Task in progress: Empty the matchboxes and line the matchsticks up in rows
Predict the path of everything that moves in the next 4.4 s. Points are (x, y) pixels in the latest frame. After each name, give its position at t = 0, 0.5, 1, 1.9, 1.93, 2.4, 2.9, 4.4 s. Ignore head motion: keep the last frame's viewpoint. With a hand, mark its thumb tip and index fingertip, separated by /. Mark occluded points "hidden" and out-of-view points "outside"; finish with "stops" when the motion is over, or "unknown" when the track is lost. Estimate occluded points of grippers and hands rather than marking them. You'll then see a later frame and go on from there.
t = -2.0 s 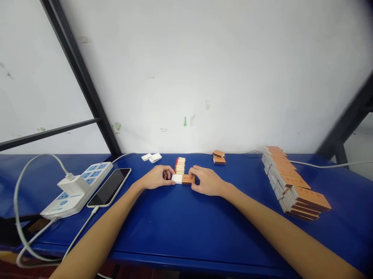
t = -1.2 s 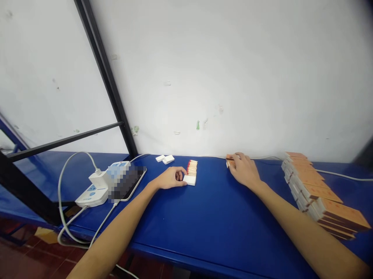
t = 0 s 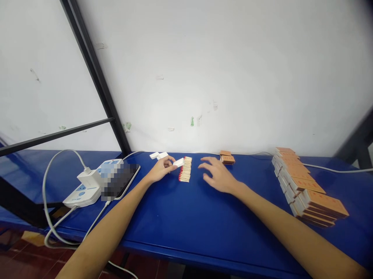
white matchbox tray: (179, 163) (165, 162) stops
orange matchbox sleeve: (326, 205) (326, 205) (326, 205) (326, 205) (326, 205) (345, 206) (210, 173) (191, 176)
white matchbox tray: hidden hidden hidden hidden hidden hidden (217, 176) (183, 174)
left hand: (178, 166)/(175, 164) (165, 165)/(161, 161) (165, 164)/(165, 158) (298, 213)/(307, 199) (308, 215)/(316, 199) (334, 206)/(325, 201) (202, 175)/(212, 170) (183, 177)/(185, 171)
right hand: (205, 175)/(198, 170) (190, 191)/(183, 186) (189, 190)/(184, 185) (198, 176)/(192, 174) (198, 175)/(192, 173) (200, 175)/(193, 173) (208, 167)/(202, 167) (192, 181)/(188, 171)

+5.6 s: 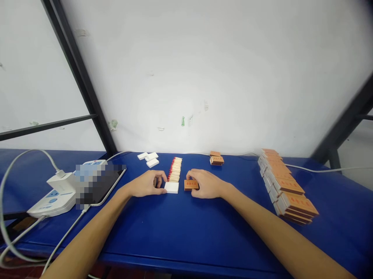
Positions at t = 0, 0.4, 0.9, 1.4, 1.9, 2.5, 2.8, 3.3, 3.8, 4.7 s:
orange matchbox sleeve: (191, 184) (194, 177) (193, 177) (193, 177) (207, 152) (213, 154) (213, 155) (216, 153) (223, 152) (213, 154)
white matchbox tray: (172, 188) (172, 185) (173, 184) (173, 183) (173, 182) (172, 179) (159, 162) (153, 164) stops
left hand: (168, 193)/(166, 185) (168, 190)/(165, 183) (168, 190)/(164, 182) (168, 189)/(164, 181) (168, 188)/(165, 181) (167, 183)/(165, 178) (158, 167)/(153, 163) (151, 168)/(147, 161) (171, 192)/(174, 168) (173, 184)/(173, 170)
right hand: (194, 192)/(189, 184) (197, 182)/(193, 176) (195, 182)/(192, 176) (194, 182)/(192, 176) (209, 159)/(205, 151) (214, 158)/(213, 151) (210, 162)/(208, 155) (213, 162)/(210, 158) (220, 160)/(217, 153) (213, 159)/(207, 154)

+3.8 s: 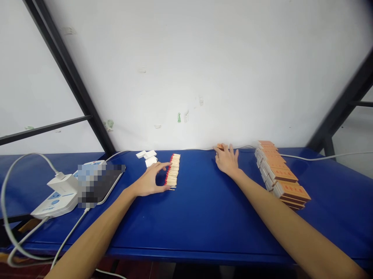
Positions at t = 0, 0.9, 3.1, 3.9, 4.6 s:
orange matchbox sleeve: (220, 146) (210, 148) (222, 146) stops
orange matchbox sleeve: hidden hidden (213, 149) (170, 161) (168, 161)
orange matchbox sleeve: hidden hidden (295, 193) (295, 193) (265, 197)
orange matchbox: hidden hidden (296, 203) (296, 203) (265, 207)
left hand: (170, 188)/(172, 165) (172, 180)/(171, 167) (214, 153)/(220, 147) (171, 166)/(175, 162) (168, 162)/(172, 160)
right hand: (217, 155)/(214, 148) (210, 154)/(204, 149) (195, 167)/(194, 164) (194, 173)/(194, 172) (260, 204)/(268, 202)

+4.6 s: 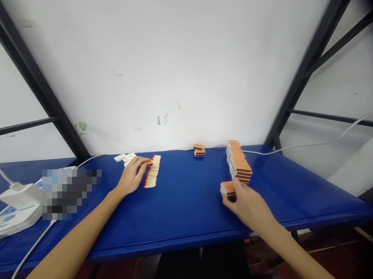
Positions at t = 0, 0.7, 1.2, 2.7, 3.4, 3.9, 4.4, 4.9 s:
orange matchbox sleeve: (147, 163) (151, 167) (151, 167) (149, 179) (148, 183) (154, 183) (163, 182) (195, 148)
orange matchbox sleeve: (229, 187) (176, 154) stops
orange matchbox: (229, 195) (176, 159) stops
left hand: (147, 164)/(151, 162) (154, 172)/(156, 165) (155, 172)/(155, 163) (146, 186)/(148, 179) (144, 192)/(144, 184) stops
right hand: (226, 193)/(231, 190) (175, 159)/(178, 158) (157, 166)/(162, 163) (155, 184)/(152, 179) (154, 189)/(149, 179) (162, 188)/(152, 177) (169, 187)/(157, 178) (197, 151)/(196, 147)

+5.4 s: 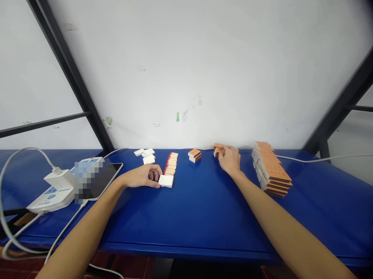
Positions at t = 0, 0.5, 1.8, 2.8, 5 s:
white matchbox tray: (166, 181) (166, 180) (149, 159) stops
orange matchbox sleeve: (195, 153) (195, 153) (195, 153) (195, 153) (186, 163)
left hand: (162, 188)/(162, 179) (162, 187)/(161, 178) (148, 165)/(141, 161) (160, 164)/(160, 161) unknown
right hand: (222, 153)/(220, 149) (224, 154)/(222, 146) (170, 201)/(164, 196) (199, 160)/(196, 158) (187, 162)/(187, 161)

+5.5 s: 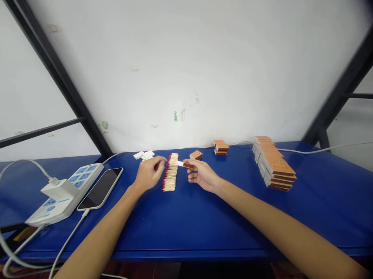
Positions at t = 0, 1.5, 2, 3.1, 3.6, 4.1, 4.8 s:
orange matchbox sleeve: (188, 165) (172, 188) (171, 191) (200, 153) (218, 144) (222, 144) (222, 144)
white matchbox tray: (180, 164) (163, 189) (163, 191) (166, 193) (167, 192) (167, 192) (166, 189)
left hand: (163, 162)/(167, 163) (162, 194)/(168, 184) (162, 198)/(163, 189) (162, 200)/(162, 190) (161, 200)/(162, 190) (162, 199)/(162, 189) (161, 193)/(161, 186)
right hand: (188, 161)/(184, 161) (173, 196)/(170, 187) (173, 199)/(167, 187) (201, 159)/(199, 153) (222, 148)/(218, 142) (203, 163)/(195, 152) (205, 164)/(196, 157)

